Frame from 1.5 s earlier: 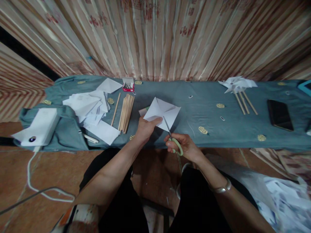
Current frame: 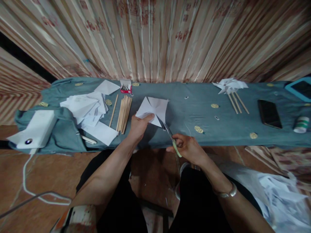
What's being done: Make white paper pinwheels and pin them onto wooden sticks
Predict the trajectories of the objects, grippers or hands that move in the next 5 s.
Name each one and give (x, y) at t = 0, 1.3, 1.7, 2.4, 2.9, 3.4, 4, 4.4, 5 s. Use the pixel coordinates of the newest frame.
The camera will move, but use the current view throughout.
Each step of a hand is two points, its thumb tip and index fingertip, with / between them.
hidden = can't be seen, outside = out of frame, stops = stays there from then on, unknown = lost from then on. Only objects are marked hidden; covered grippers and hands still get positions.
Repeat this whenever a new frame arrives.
white paper square with diagonal slits: (153, 111) (159, 126) stops
green-handled scissors: (171, 137) (184, 118) (179, 114) (187, 120) stops
green and white glue stick: (141, 111) (141, 111) (142, 109) (145, 107) (152, 118) (156, 114) (155, 113) (157, 120) (158, 124)
white glue stick cap: (139, 114) (139, 114) (138, 114) (138, 114) (148, 126) (150, 124) (154, 126) (154, 129) (153, 131)
plain white paper square: (107, 87) (107, 87) (107, 87) (107, 87) (107, 87) (107, 87) (107, 87) (99, 83) (118, 115)
left hand: (156, 115)/(152, 113) (150, 130)/(153, 121) (144, 124)/(146, 116) (145, 115)/(144, 112) (154, 125)/(154, 122) (127, 109)/(125, 103) (116, 101)/(114, 98) (107, 105)/(103, 94) (121, 139)/(123, 128)
right hand: (167, 148)/(171, 142) (185, 122)/(188, 121) (177, 118)/(177, 117) (159, 120)/(158, 119) (159, 116)/(158, 117) (161, 115)/(162, 115) (163, 118)/(163, 118) (163, 121)/(163, 119) (162, 123)/(162, 121)

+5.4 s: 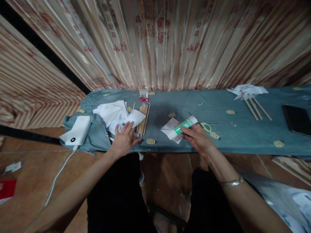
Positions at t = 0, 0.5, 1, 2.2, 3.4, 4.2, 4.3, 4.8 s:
green and white glue stick: (184, 126) (188, 128) (188, 127) (185, 122) (196, 121) (188, 119) (187, 119) (182, 118)
white glue stick cap: (173, 134) (177, 135) (176, 135) (173, 127) (160, 122) stops
plain white paper square: (135, 118) (146, 121) (149, 118) (167, 108) stops
left hand: (140, 138)/(138, 130) (147, 136)/(147, 127) (153, 130)/(152, 121) (178, 131)/(177, 124) (158, 126)/(165, 114) (179, 148)/(181, 135) stops
right hand: (181, 127)/(180, 126) (185, 128)/(184, 126) (185, 128)/(184, 126) (185, 120)/(183, 121) (196, 119)/(195, 119) (179, 124)/(184, 123) (178, 124)/(183, 123) (174, 124)/(179, 121)

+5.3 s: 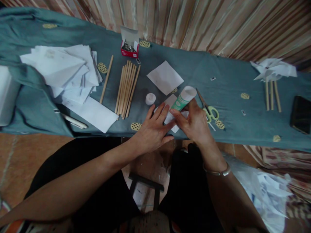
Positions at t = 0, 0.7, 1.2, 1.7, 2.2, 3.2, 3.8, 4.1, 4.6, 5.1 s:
green and white glue stick: (183, 100) (188, 105) (188, 100) (184, 99) (183, 102) (213, 99) (204, 101) (201, 102) (196, 104) (184, 104)
white glue stick cap: (151, 99) (151, 99) (151, 99) (151, 99) (151, 99) (151, 98) (169, 103) (171, 102) (171, 104) (164, 108)
right hand: (171, 110)/(177, 105) (177, 113)/(182, 107) (176, 108)/(182, 104) (173, 108)/(177, 102) (173, 112)/(178, 106) (215, 96)/(209, 100) (209, 101)/(207, 101) (204, 102)/(204, 102) (200, 103)/(197, 103) (184, 104)/(181, 104)

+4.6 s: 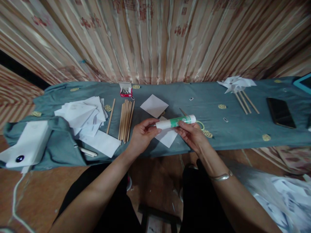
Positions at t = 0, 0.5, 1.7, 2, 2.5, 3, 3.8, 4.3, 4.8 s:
green and white glue stick: (177, 122) (169, 124) (144, 123) stops
white glue stick cap: (160, 126) (155, 130) (139, 133) stops
left hand: (162, 131)/(159, 122) (160, 134)/(160, 125) (151, 134)/(148, 123) (165, 144)/(167, 140) (167, 146)/(168, 145) (167, 148)/(167, 147) (166, 148)/(169, 146) stops
right hand: (178, 122)/(179, 122) (167, 125)/(167, 125) (180, 132)/(178, 130) (177, 140)/(170, 133) (178, 149)/(172, 140) (174, 146)/(172, 145) (171, 143)/(171, 143) (171, 143)/(171, 143) (172, 143)/(168, 139)

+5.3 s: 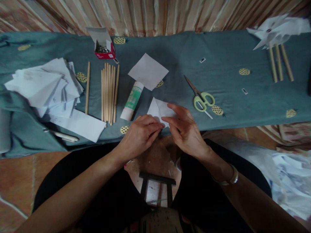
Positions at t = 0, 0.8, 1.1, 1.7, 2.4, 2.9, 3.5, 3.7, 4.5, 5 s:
white paper square with diagonal slits: (162, 114) (164, 116) (167, 118) (167, 118) (167, 114) (168, 117) (166, 117) stops
left hand: (161, 130)/(166, 128) (161, 131)/(166, 126) (160, 128)/(167, 118) (160, 126)/(167, 113) (170, 132)/(171, 127) (166, 134)/(168, 130) (163, 137)/(169, 132) stops
right hand: (171, 125)/(160, 120) (183, 121)/(172, 111) (187, 124)/(179, 115) (182, 134)/(178, 124) (176, 133)/(172, 131) (176, 130)/(173, 130) (171, 124)/(169, 126) (171, 123)/(169, 126) (168, 122)/(167, 124) (168, 122)/(167, 123)

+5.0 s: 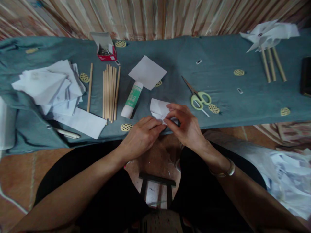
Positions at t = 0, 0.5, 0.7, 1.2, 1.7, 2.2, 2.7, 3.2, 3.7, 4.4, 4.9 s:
white paper square with diagonal slits: (162, 114) (162, 114) (163, 113) (164, 112) (165, 113) (165, 114) (169, 119) (169, 120) (168, 118) stops
left hand: (161, 131)/(167, 128) (161, 131)/(167, 128) (161, 132)/(166, 128) (161, 131)/(165, 127) (153, 117)/(159, 116) (165, 128)/(166, 124) (165, 133)/(164, 131) (164, 134)/(165, 132) (165, 134)/(168, 128) (165, 135)/(169, 131) (165, 135)/(169, 132)
right hand: (167, 119)/(166, 121) (167, 119)/(163, 120) (169, 123)/(161, 121) (175, 123)/(165, 116) (183, 122)/(174, 113) (183, 129)/(173, 119) (181, 130)/(177, 130) (175, 128)/(174, 129) (173, 124)/(172, 125) stops

